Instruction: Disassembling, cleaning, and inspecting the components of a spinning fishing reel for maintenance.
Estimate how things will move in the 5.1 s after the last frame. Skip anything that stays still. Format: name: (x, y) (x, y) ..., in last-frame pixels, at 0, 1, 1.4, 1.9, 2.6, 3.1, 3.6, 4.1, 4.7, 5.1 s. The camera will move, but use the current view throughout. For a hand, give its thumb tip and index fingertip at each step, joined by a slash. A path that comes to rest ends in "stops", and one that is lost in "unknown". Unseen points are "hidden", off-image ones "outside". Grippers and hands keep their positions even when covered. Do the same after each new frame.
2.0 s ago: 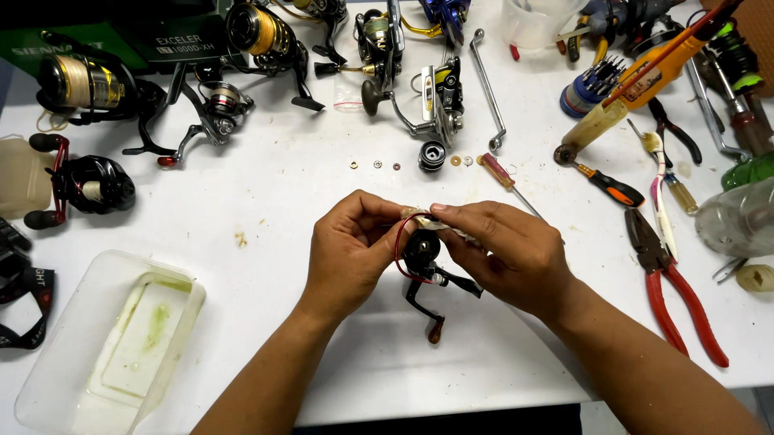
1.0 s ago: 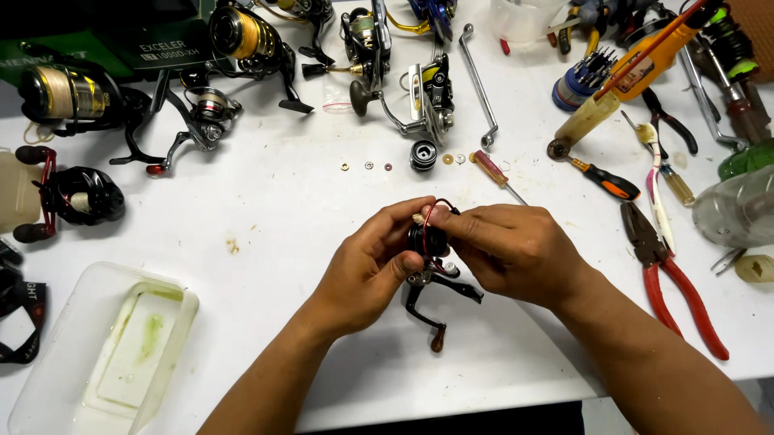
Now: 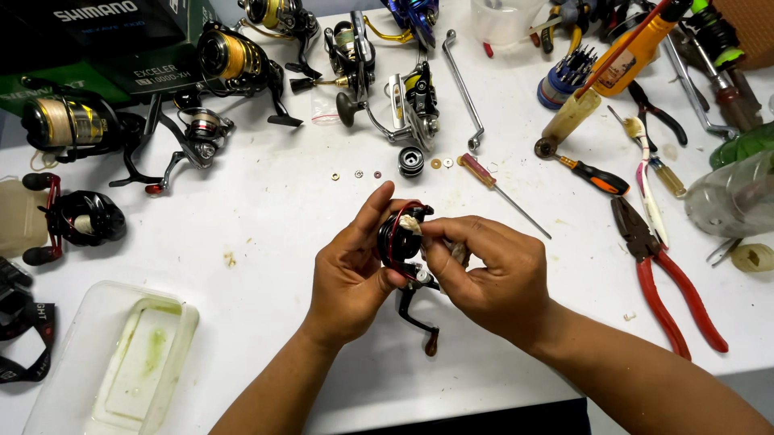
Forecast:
black reel rotor with red bail wire: (400, 237) (404, 239) (385, 226) (390, 222) (395, 230) (385, 221) (299, 171) stops
stained white cleaning rag: (414, 225) (422, 231) (443, 188) (445, 208) (431, 231) (405, 237) (443, 205) (454, 189) (497, 153) (502, 168)
left hand: (404, 282)/(385, 187) (416, 268)/(359, 176) (366, 253)/(392, 196) (367, 226)/(392, 218) (361, 215)/(406, 239) (383, 235)/(383, 209) (325, 192)/(291, 169) (317, 194)/(277, 146) (359, 186)/(361, 171) (403, 150)/(388, 104)
right hand: (429, 234)/(423, 230) (446, 247)/(437, 235) (456, 192)/(460, 171) (457, 216)/(460, 202) (417, 243)/(415, 217) (414, 237)/(399, 222) (436, 205)/(434, 191) (445, 189)/(443, 175) (499, 163)/(497, 145) (492, 169)/(501, 152)

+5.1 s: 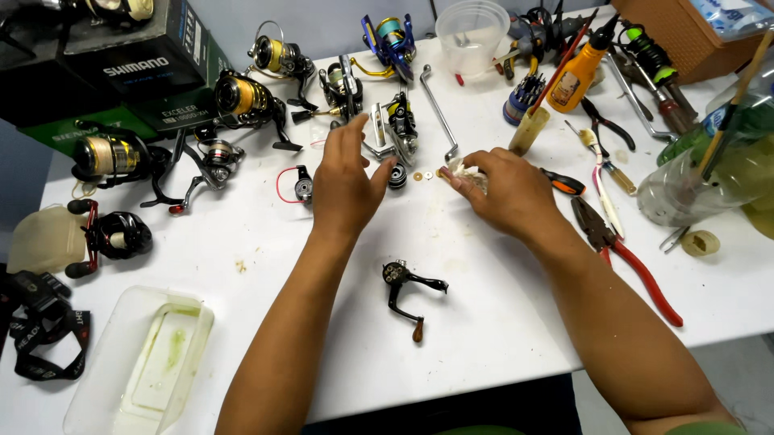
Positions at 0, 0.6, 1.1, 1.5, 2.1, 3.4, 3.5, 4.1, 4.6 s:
stained white cleaning rag: (467, 174) (467, 175) (467, 174) (462, 176) (473, 142) (434, 181) stops
black reel body with wooden crank knob: (397, 275) (397, 275) (397, 275) (397, 275) (397, 275) (378, 231) (374, 228) (372, 231) (371, 234)
silver spinning reel with yellow line: (394, 127) (400, 113) (416, 99) stops
left hand: (384, 164)/(369, 127) (392, 122)/(376, 93) (405, 104)/(400, 84) (409, 105)/(405, 63) (378, 123)/(385, 98) (393, 257)/(389, 218) (390, 252)/(386, 213) (374, 249)/(377, 206) (376, 255)/(378, 208)
right hand: (460, 176)/(468, 162) (454, 182)/(459, 170) (451, 188)/(455, 173) (444, 195)/(448, 178) (473, 158)/(468, 149) (426, 198)/(411, 194) (424, 206)/(409, 199) (424, 233)/(411, 223) (424, 246)/(412, 232)

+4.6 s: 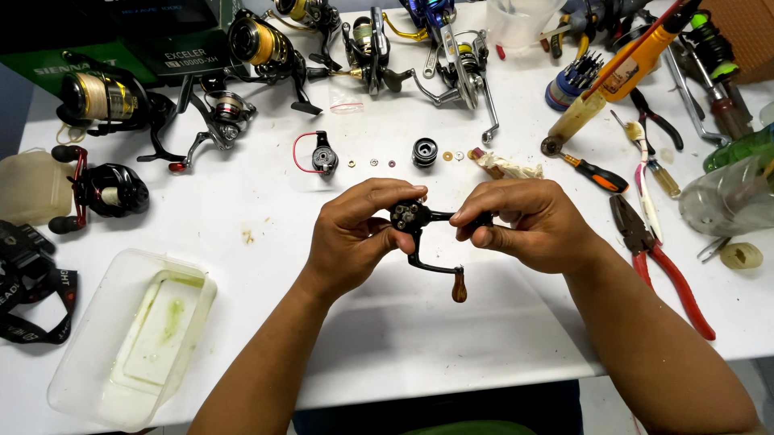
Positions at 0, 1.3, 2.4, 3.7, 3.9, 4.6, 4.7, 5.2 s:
black reel body with wooden crank knob: (410, 217) (419, 220) (421, 208) (415, 219) (417, 218) (419, 215) (419, 216) (427, 219)
left hand: (414, 242)/(419, 188) (401, 217)/(430, 204) (437, 234)/(404, 169) (398, 197)/(393, 236) (399, 201)/(398, 223) (404, 198)/(416, 210) (401, 197)/(417, 205) (414, 212)/(427, 206)
right hand: (468, 237)/(455, 219) (477, 186)/(455, 189) (437, 225)/(438, 197) (445, 215)/(442, 208) (447, 215)/(444, 205) (445, 210)/(444, 205) (444, 210)/(444, 204) (450, 209)/(454, 206)

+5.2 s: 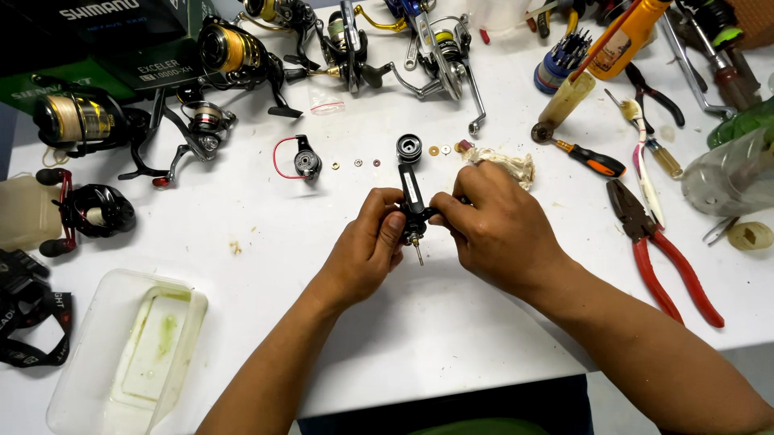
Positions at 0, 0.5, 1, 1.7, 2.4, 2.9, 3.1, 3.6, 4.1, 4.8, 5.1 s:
black reel body with wooden crank knob: (414, 219) (418, 237) (398, 200) (401, 196) (406, 195) (405, 194) (405, 194) (403, 194) (406, 197) (406, 195) (417, 200)
left hand: (397, 214)/(412, 206) (401, 217)/(410, 225) (387, 199)/(386, 180) (393, 200)/(389, 183) (400, 203)/(393, 188) (400, 205)/(393, 190) (398, 205)/(392, 190) (398, 203)/(392, 189) (399, 205)/(393, 191) (398, 204)/(392, 190) (409, 207)/(401, 194)
right hand: (434, 208)/(439, 204) (421, 212)/(409, 201) (419, 202)/(416, 196) (422, 197)/(423, 182) (421, 203)/(428, 184) (422, 195)/(427, 181) (416, 213)/(424, 184) (419, 213)/(427, 187) (417, 201)/(424, 186) (428, 184)/(421, 213) (421, 195)/(428, 231)

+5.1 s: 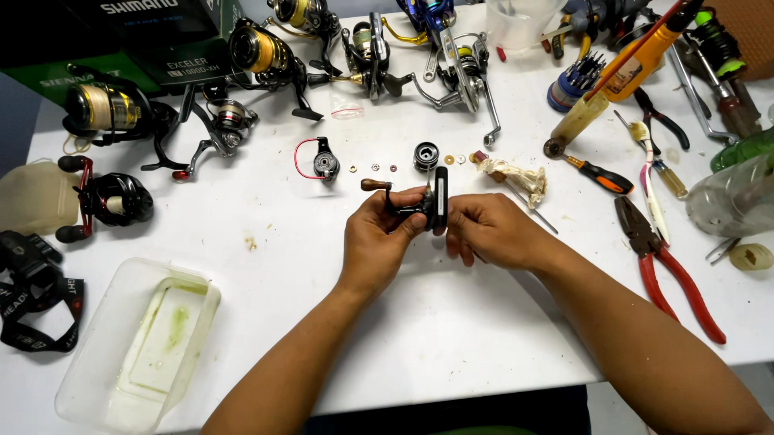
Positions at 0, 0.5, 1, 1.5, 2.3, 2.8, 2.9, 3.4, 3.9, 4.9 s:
black reel rotor with red bail wire: (324, 163) (324, 163) (323, 167) (305, 142) (332, 151) (356, 156) (359, 155) (431, 212) (442, 224) (442, 235)
black reel body with wooden crank knob: (433, 207) (444, 222) (417, 213) (430, 211) (489, 201) (525, 220) stops
left hand: (425, 213)/(417, 200) (439, 246)/(426, 207) (339, 199)/(331, 154) (319, 164)/(302, 143) (305, 148)/(329, 148) (355, 164)/(354, 160) (361, 166)/(357, 162) (433, 236)/(423, 203) (435, 243)/(434, 211) (425, 253)/(438, 229)
right hand: (438, 201)/(441, 237) (465, 169)/(460, 211) (474, 159)/(468, 187) (417, 227)/(422, 200) (477, 213)/(487, 190) (519, 234)/(524, 205) (518, 239)/(527, 207) (576, 170)/(568, 154) (452, 232)/(451, 208) (461, 236)/(458, 227)

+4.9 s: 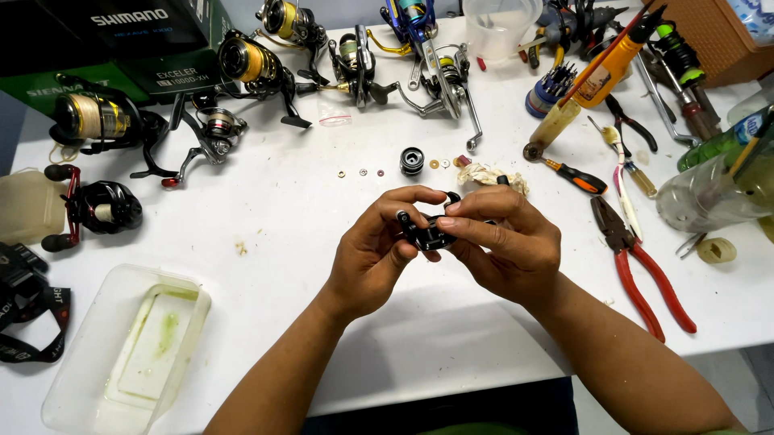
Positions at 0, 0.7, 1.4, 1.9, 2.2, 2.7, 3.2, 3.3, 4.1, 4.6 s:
black reel rotor with red bail wire: (428, 231) (422, 226) (427, 216) (368, 186) (361, 192) (366, 195) (369, 196) (371, 198) (378, 199) (392, 203)
stained white cleaning rag: (491, 178) (491, 178) (491, 178) (491, 178) (491, 178) (491, 178) (491, 178) (484, 186) (515, 161) hidden
left hand: (412, 248)/(424, 226) (418, 256)/(418, 212) (434, 242)/(430, 216) (366, 188)/(363, 181) (357, 187)/(359, 177) (360, 186)/(364, 175) (364, 190)/(367, 178) (368, 190)/(371, 178) (379, 196)/(379, 185) (395, 215)/(395, 191)
right hand: (446, 232)/(443, 223) (428, 239)/(433, 211) (435, 222)/(440, 198) (569, 123)/(573, 116) (581, 123)/(580, 114) (547, 127)/(552, 122) (515, 163)/(512, 148) (508, 185)/(504, 162) (590, 109)/(590, 103) (467, 146)/(472, 142)

